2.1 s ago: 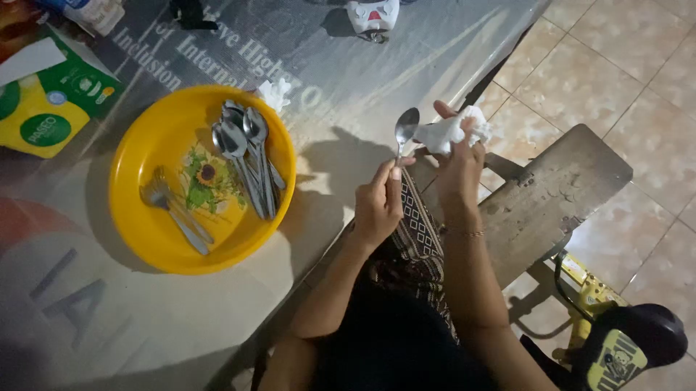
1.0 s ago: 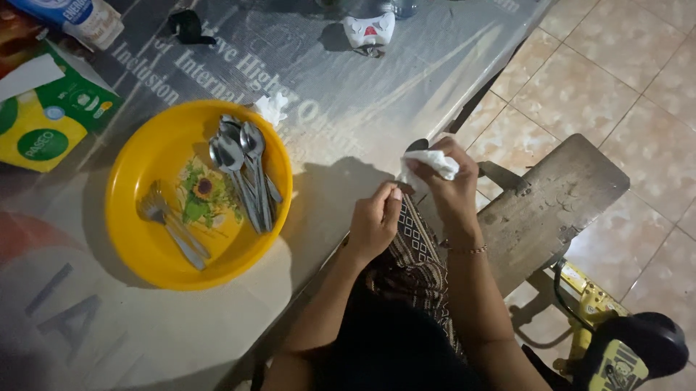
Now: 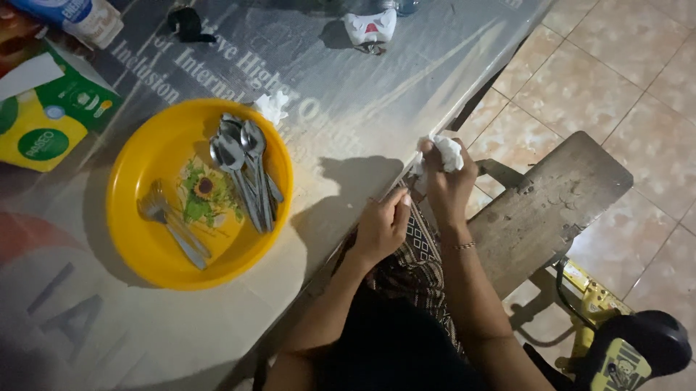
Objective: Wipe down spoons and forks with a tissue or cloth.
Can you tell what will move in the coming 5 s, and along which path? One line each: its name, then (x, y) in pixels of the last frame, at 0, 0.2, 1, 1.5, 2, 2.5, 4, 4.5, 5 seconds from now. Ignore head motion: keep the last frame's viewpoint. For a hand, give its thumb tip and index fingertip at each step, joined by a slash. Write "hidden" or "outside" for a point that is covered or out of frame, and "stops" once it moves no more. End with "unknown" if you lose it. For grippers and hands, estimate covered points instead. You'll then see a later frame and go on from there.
metal spoon: (407, 175) (402, 179) (401, 180) (400, 177) (404, 171) (403, 176) (403, 178) (391, 172) (385, 170)
crumpled white tissue: (443, 154) (430, 158) (430, 162) (427, 159) (447, 155) (433, 160) (427, 150) (410, 152) (400, 149)
left hand: (407, 200)/(410, 200) (401, 194)/(405, 189) (403, 194)/(405, 187) (400, 190)/(404, 187) (399, 187)/(410, 184) (402, 193)/(406, 189) (396, 200)/(399, 185) (388, 187)/(396, 182) (379, 187)/(397, 186)
right hand: (430, 143)/(427, 144) (412, 155)/(412, 144) (412, 158)/(417, 142) (410, 162)/(416, 134) (436, 142)/(434, 128) (463, 143)/(413, 129) (423, 152)/(413, 143) (438, 147)/(398, 138) (405, 161)/(411, 129)

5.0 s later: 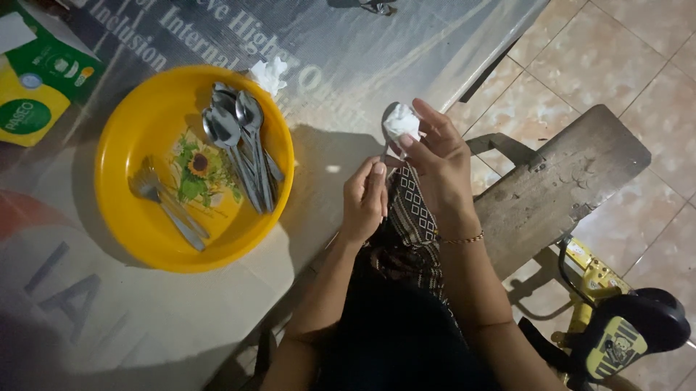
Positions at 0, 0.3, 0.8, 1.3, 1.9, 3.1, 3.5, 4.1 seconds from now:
metal spoon: (386, 147) (379, 142) (389, 155) (395, 160) (407, 156) (361, 150) (357, 138) (345, 139)
crumpled white tissue: (402, 124) (407, 122) (395, 132) (426, 133) (410, 138) (375, 164) (374, 166) (376, 175)
left hand: (379, 165)/(398, 164) (374, 163)/(389, 165) (387, 173)/(392, 170) (390, 175)/(394, 173) (402, 175)/(408, 168) (349, 118)/(344, 116) (343, 101)/(337, 101) (323, 103)/(321, 101)
right hand: (407, 137)/(414, 102) (416, 139)/(418, 103) (404, 138)/(401, 131) (410, 123)/(414, 119) (437, 126)/(400, 133) (370, 164)/(375, 171) (373, 164)/(374, 169) (375, 173)/(379, 184)

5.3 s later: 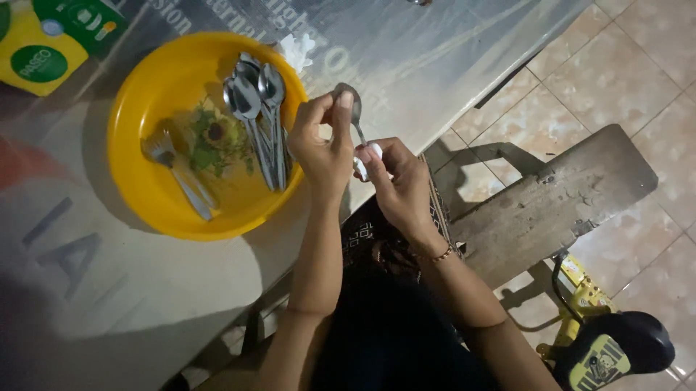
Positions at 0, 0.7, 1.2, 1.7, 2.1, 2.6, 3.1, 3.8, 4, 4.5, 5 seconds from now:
metal spoon: (360, 134) (237, 90) (224, 136) (242, 135) (234, 150) hidden hidden hidden hidden hidden hidden
crumpled white tissue: (367, 159) (364, 182) (333, 167) (309, 165) (263, 133) (187, 116) (164, 168) (176, 179) (169, 183) (210, 137) (147, 162)
larger metal fork: (187, 174) (187, 174) (187, 174) (187, 174) (181, 184) (137, 160) (102, 182) (93, 197) (90, 196) (148, 178) (154, 179)
left hand: (346, 98)/(340, 98) (236, 41)/(245, 37) (214, 85)/(218, 81) (253, 102)/(228, 99) (180, 164)/(174, 173) (166, 165)/(154, 160) (151, 171)/(153, 170) (146, 198)/(159, 200) (144, 195)/(154, 202) (170, 189)/(199, 173) (185, 187)/(191, 172)
right hand: (366, 152)/(363, 153) (368, 172)/(363, 175) (333, 158)/(329, 158) (310, 157)/(306, 157) (262, 125)/(259, 127) (189, 97)/(177, 98) (159, 151)/(149, 156) (177, 162)/(172, 150) (170, 190)/(147, 165) (219, 136)/(208, 127) (169, 155)/(142, 155)

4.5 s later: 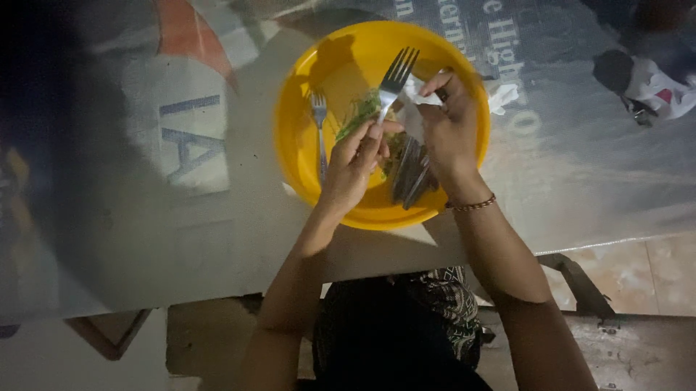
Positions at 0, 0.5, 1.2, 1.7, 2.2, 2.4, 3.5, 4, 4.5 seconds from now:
crumpled white tissue: (418, 105) (388, 100) (431, 90) (472, 76) (403, 97) (414, 91) (448, 77) (401, 111) (441, 90)
larger metal fork: (382, 114) (373, 115) (405, 126) (419, 134) (385, 128) (389, 125) (412, 132) (379, 120) (428, 106)
left hand: (375, 131)/(396, 130) (374, 133)/(383, 123) (398, 143)/(407, 146) (412, 153)/(418, 157) (388, 138)/(397, 146) (390, 139)/(399, 145) (404, 145)/(413, 150) (385, 133)/(393, 144) (403, 152)/(412, 159)
right hand: (423, 109)/(426, 97) (412, 108)/(386, 91) (410, 97)/(418, 91) (458, 74)/(459, 70) (426, 97)/(401, 97) (438, 86)/(411, 87) (434, 79)/(442, 74) (412, 104)/(394, 117) (442, 79)/(426, 87)

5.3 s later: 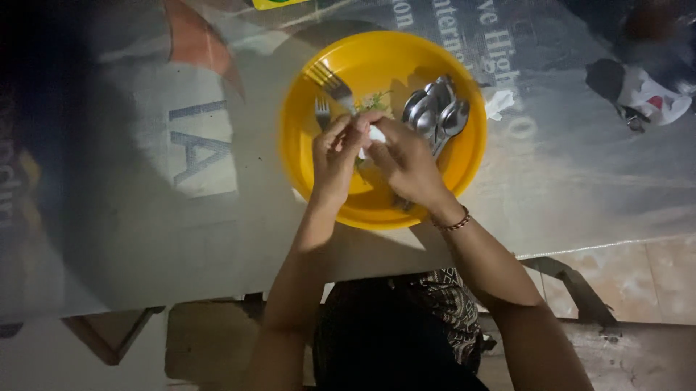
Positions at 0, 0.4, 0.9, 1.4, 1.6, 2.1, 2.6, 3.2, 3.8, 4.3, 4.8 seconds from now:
crumpled white tissue: (371, 139) (353, 147) (368, 139) (366, 144) (361, 147) (358, 161) (534, 62) (510, 66) (498, 65) (424, 88) (426, 100)
larger metal fork: (356, 115) (327, 117) (277, 116) (351, 117) (343, 122) (290, 117) (402, 158) (407, 148) (407, 148) hidden hidden
smaller metal fork: (324, 125) (324, 125) (324, 125) (324, 125) (324, 125) (324, 125) (324, 125) (330, 128) (334, 130) (420, 115) (431, 121)
left hand: (358, 125)/(368, 117) (326, 113)/(338, 107) (265, 110)/(271, 99) (355, 125)/(366, 111) (341, 119)/(354, 111) (276, 107)/(285, 97) (411, 156)/(398, 161) (328, 122)/(328, 120) (331, 139)/(323, 132) (392, 110)/(397, 113) (395, 131)/(399, 125)
right hand: (370, 141)/(361, 128) (348, 149)/(351, 150) (371, 145)/(364, 134) (360, 141)/(354, 131) (358, 149)/(351, 133) (357, 167)/(348, 141) (548, 52)/(527, 63) (517, 52)/(499, 62) (505, 53)/(488, 58) (442, 80)/(423, 64) (408, 102)/(406, 100)

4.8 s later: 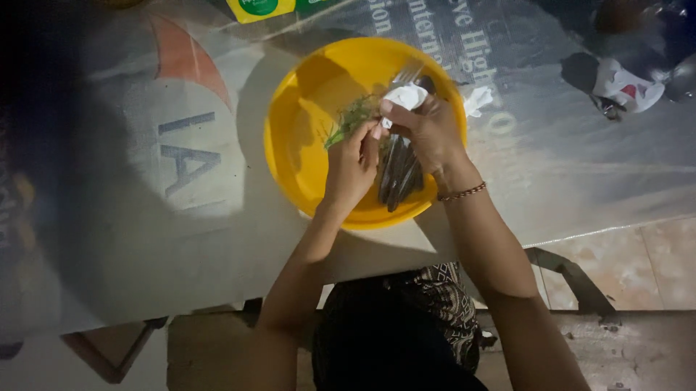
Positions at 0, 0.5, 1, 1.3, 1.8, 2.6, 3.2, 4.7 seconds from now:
crumpled white tissue: (403, 100) (440, 84) (458, 80) (486, 68) (550, 195) (589, 243) (580, 248) (522, 238)
smaller metal fork: (388, 113) (404, 117) (443, 130) (487, 136) outside outside outside outside
left hand: (376, 132)/(379, 126) (388, 138)/(392, 141) (404, 144)/(409, 152) (406, 141)/(411, 150) (522, 197)/(527, 193) (557, 244)/(553, 243) (547, 249)/(561, 236) (535, 217)/(545, 212)
right hand: (386, 103)/(384, 102) (416, 87)/(421, 86) (449, 80)/(449, 77) (474, 71)/(473, 62) (565, 196)/(525, 165) (625, 257)/(598, 221) (593, 244)/(580, 236) (534, 232)/(518, 227)

